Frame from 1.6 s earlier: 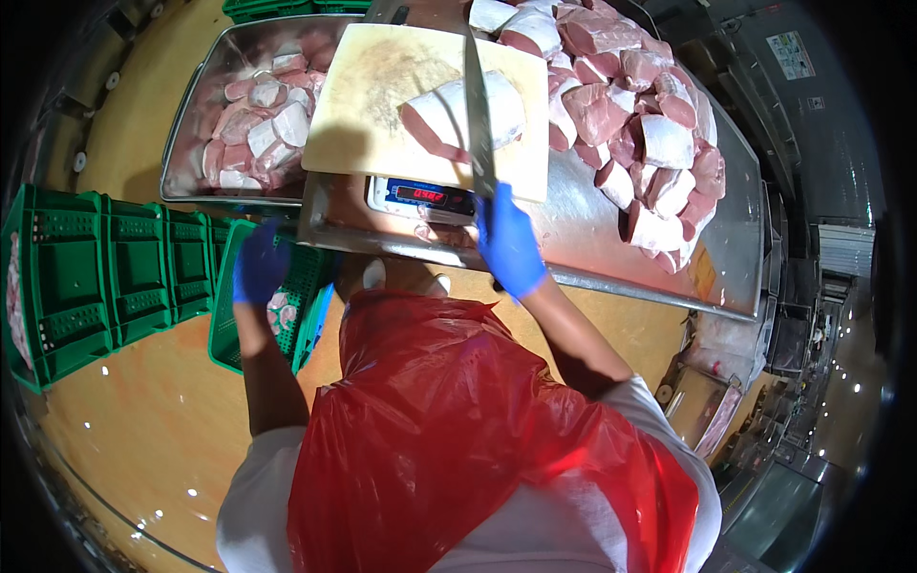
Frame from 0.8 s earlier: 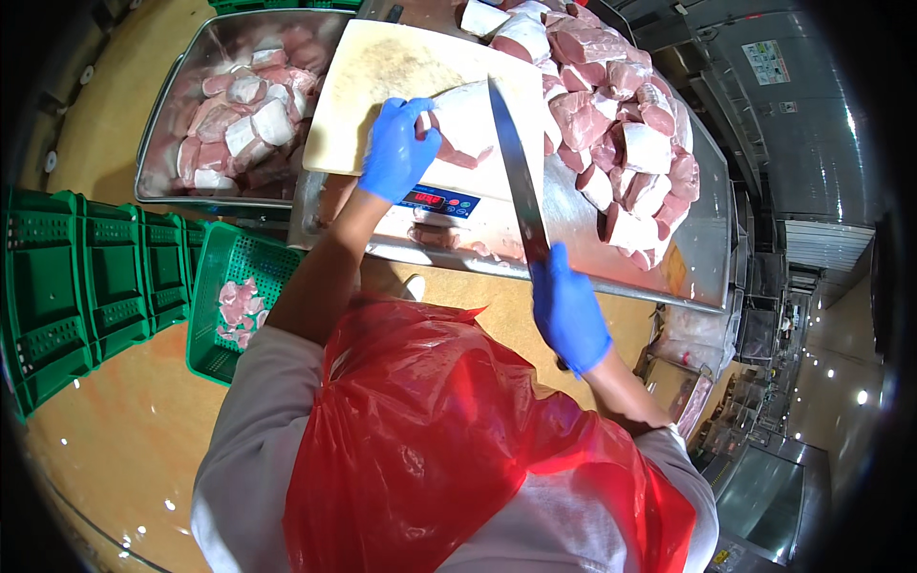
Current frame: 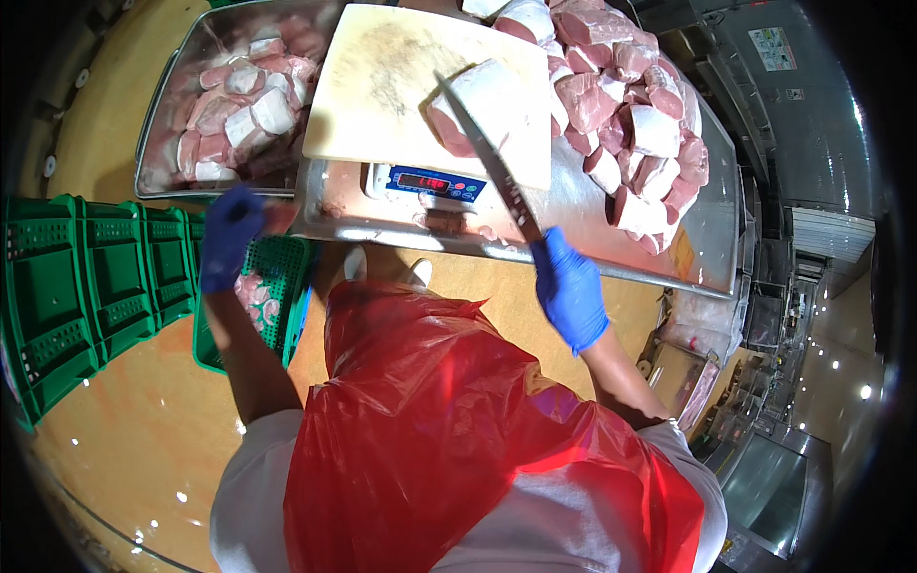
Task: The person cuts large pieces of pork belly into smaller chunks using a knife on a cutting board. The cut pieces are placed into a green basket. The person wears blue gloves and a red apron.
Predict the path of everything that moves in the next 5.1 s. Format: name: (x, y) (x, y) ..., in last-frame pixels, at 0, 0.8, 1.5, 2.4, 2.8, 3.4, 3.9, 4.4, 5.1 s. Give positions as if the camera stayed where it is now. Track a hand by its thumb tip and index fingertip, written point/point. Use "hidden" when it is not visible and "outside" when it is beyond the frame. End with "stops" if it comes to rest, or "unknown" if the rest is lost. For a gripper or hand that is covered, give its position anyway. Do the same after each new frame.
large black-handled knife: (504, 179) (540, 225) (463, 141) (616, 139) (617, 218) (617, 292) (599, 363) (622, 288) (597, 157)
tapered fat-capped pork chunk: (474, 109) (474, 109) (474, 109) (469, 108) (449, 113) hidden hidden hidden hidden
thick fat-capped pork chunk: (653, 130) (653, 130) (653, 130) (653, 130) (653, 130) (653, 130) (658, 130) (613, 121) (490, 110)
left hand: (261, 213)/(258, 212) (315, 200)/(308, 185) (434, 153)/(429, 155) (489, 103)/(465, 48) (444, 131)/(478, 120) (607, 149)/(626, 121) (637, 138)/(652, 101) (593, 108)/(583, 101) (486, 131)/(510, 75)
right hand: (536, 252)/(542, 242) (571, 258)/(577, 251) (509, 193)/(507, 174) (592, 187)/(594, 180) (601, 265)/(602, 264) (597, 317)/(593, 321) (578, 378)/(574, 379) (604, 311)/(599, 314) (591, 203)/(589, 203)

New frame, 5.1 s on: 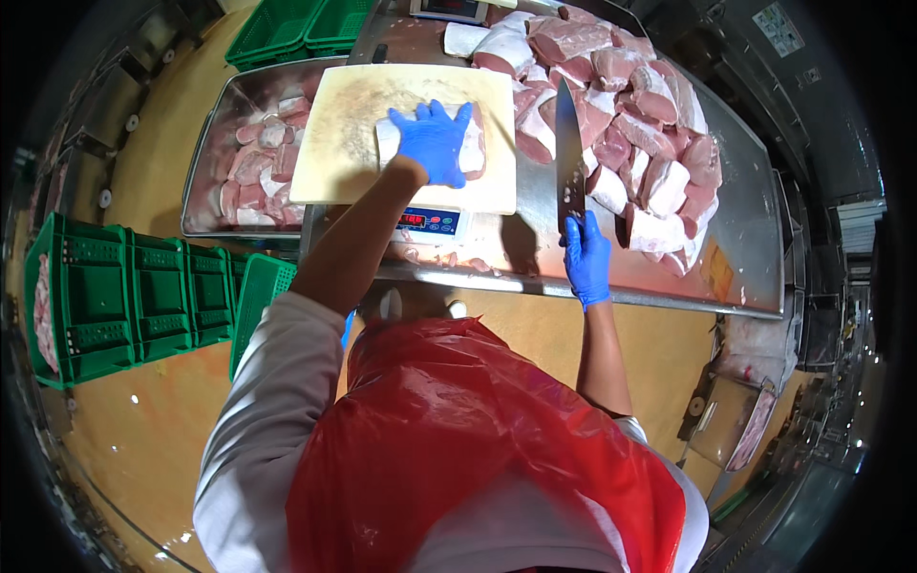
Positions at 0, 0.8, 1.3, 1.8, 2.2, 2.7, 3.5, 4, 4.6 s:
large black-handled knife: (570, 172) (515, 132) (380, 140) (431, 169) (387, 162) (402, 166) (520, 196) (458, 111) (371, 122)
thick fat-capped pork chunk: (431, 143) (404, 135) (376, 142) (376, 142) (376, 142) (376, 142) (376, 142) (403, 140) (396, 145)
long pink pork trimming: hidden hidden (380, 170) (369, 166) (374, 186) (370, 256) (260, 321) hidden hidden
left hand: (451, 165)/(464, 107) (412, 170)/(410, 104) (387, 182)/(378, 166) (375, 172)/(362, 161) (378, 190)/(366, 187) (368, 265)/(376, 246) (243, 318)/(234, 313) (402, 110)/(400, 98) (379, 175)/(368, 176)
right hand: (569, 221)/(571, 221) (524, 187)/(529, 184) (414, 182)/(421, 170) (465, 243)/(469, 223) (424, 214)/(425, 196) (432, 234)/(439, 218) (521, 260)/(528, 251) (444, 135)/(441, 134) (394, 176)/(401, 163)

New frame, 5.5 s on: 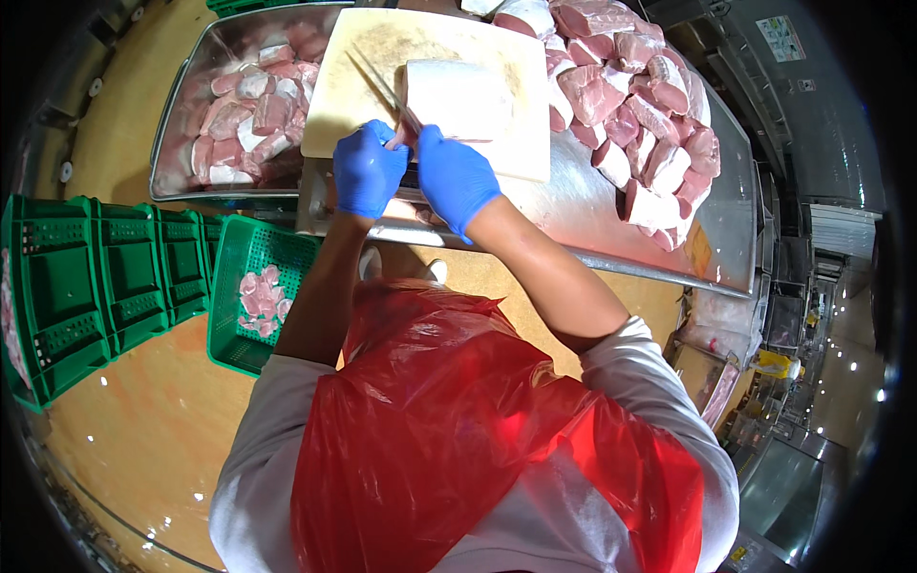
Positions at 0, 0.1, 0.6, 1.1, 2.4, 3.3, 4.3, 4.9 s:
large black-handled knife: (400, 109) (423, 146) (559, 127) (554, 79) (407, 129) (434, 155) (531, 104) (410, 93)
left hand: (405, 142)/(387, 147) (401, 145)/(380, 156) (318, 137)/(322, 118) (374, 132)/(372, 123) (392, 140)/(385, 143) (353, 162)/(349, 158) (441, 125)/(442, 103) (340, 207)/(343, 190)
right hand: (431, 163)/(434, 147) (467, 206)/(470, 190) (540, 179)/(537, 173) (542, 108)/(539, 107) (456, 189)/(455, 165) (477, 207)/(479, 189) (548, 167)/(554, 166) (450, 129)/(462, 121)

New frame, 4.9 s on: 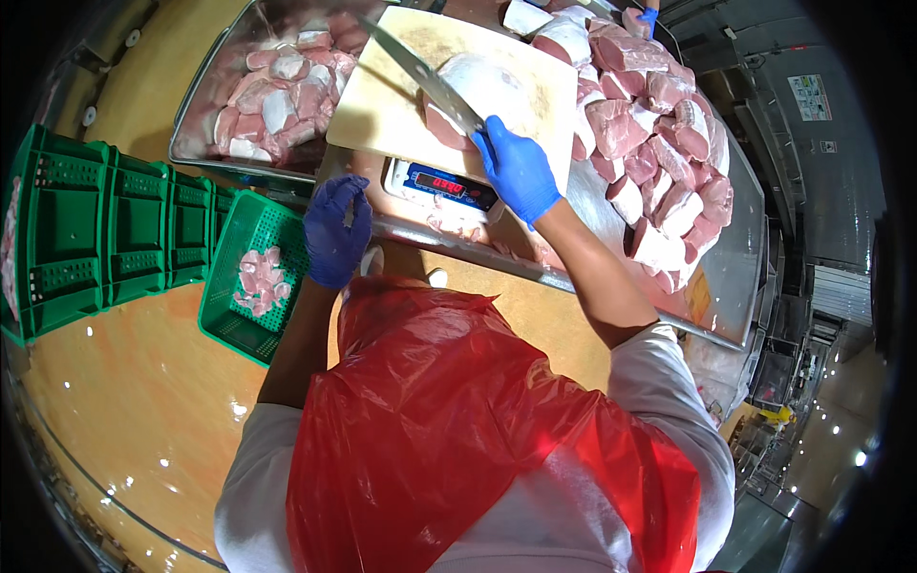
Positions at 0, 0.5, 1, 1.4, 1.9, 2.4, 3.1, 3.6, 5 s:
large black-handled knife: (444, 97) (557, 156) (457, 129) (595, 183) (632, 149) (573, 93) (472, 141) (555, 120) (605, 192)
small pink pork slice: hidden (469, 150) (462, 148) (334, 205) hidden hidden hidden hidden hidden
left hand: (357, 196)/(363, 181) (462, 161)/(463, 146) (447, 160)/(447, 152) (336, 209)/(332, 209) (353, 59)/(354, 48) (451, 72)/(434, 70) (423, 204)/(429, 194) (498, 155)/(499, 147) (255, 261)/(252, 251)
right hand: (477, 139)/(489, 134) (589, 213)/(597, 211) (502, 162)/(497, 147) (628, 225)/(633, 222) (600, 192)/(593, 192) (558, 107)/(545, 100) (523, 171)/(520, 155) (570, 180)/(578, 178) (606, 248)/(609, 243)

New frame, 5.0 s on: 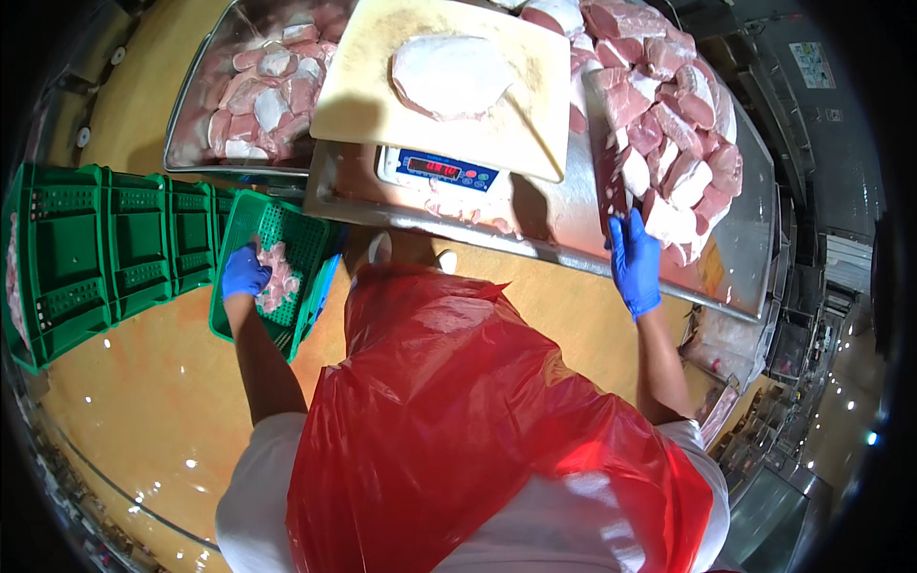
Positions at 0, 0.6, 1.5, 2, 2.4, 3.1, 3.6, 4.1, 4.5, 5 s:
large black-handled knife: (608, 165) (512, 78) (428, 90) (476, 147) (435, 135) (595, 109) (512, 122) (429, 99) (563, 161) (458, 127)
left hand: (257, 258)/(254, 248) (428, 64)/(428, 52) (382, 160)/(385, 151) (420, 129)/(409, 122) (409, 133)/(402, 134) (417, 99)/(395, 63) (425, 126)/(434, 102) (369, 192)/(371, 182) (425, 165)/(428, 144) (437, 155)/(436, 152)
right hand: (612, 223)/(615, 217) (505, 102)/(495, 93) (450, 164)/(460, 148) (514, 233)/(521, 219) (481, 200)/(484, 180) (575, 160)/(569, 161) (529, 184)/(533, 181) (491, 144)/(487, 127) (599, 210)/(607, 207) (507, 155)/(499, 139)

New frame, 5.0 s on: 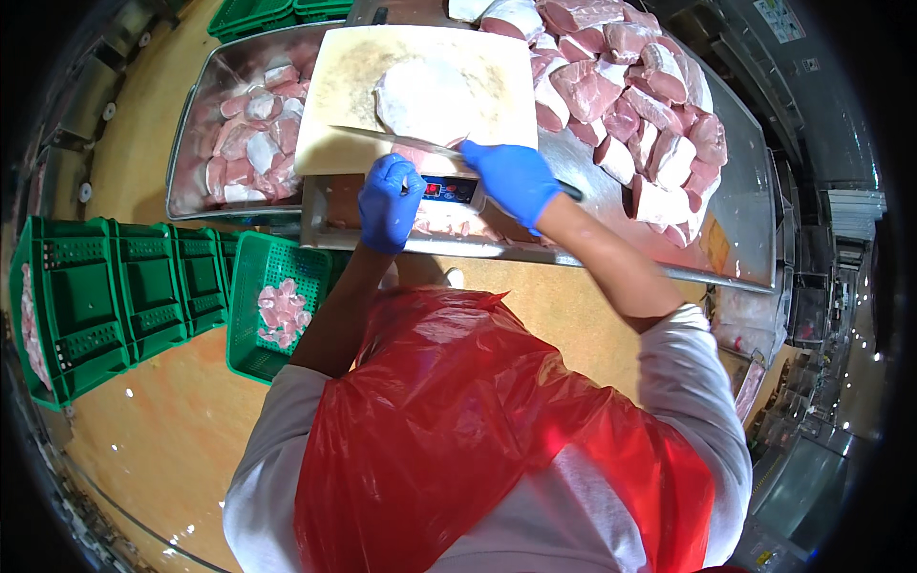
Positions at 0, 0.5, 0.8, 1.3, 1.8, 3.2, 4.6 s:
large black-handled knife: (430, 148) (595, 148) (596, 114) (650, 239) (632, 318) (395, 108) (564, 143)
thick fat-capped pork chunk: (426, 103) (426, 103) (426, 103) (330, 55) hidden hidden hidden
pink pork chunk with thin fat layer: (585, 90) (585, 90) (585, 90) (585, 90) (573, 80) (428, 99) (428, 99)
left hand: (415, 178)/(413, 174) (261, 280)/(253, 276) (368, 104)/(350, 71) (339, 75)/(345, 29) (576, 117)/(592, 95) (400, 151)/(397, 141) (324, 195)/(306, 172)
right hand: (480, 167)/(471, 153) (591, 194)/(589, 192) (586, 163)/(580, 156) (637, 275)/(635, 278) (613, 348)/(605, 352) (448, 154)/(446, 139) (565, 205)/(570, 198)

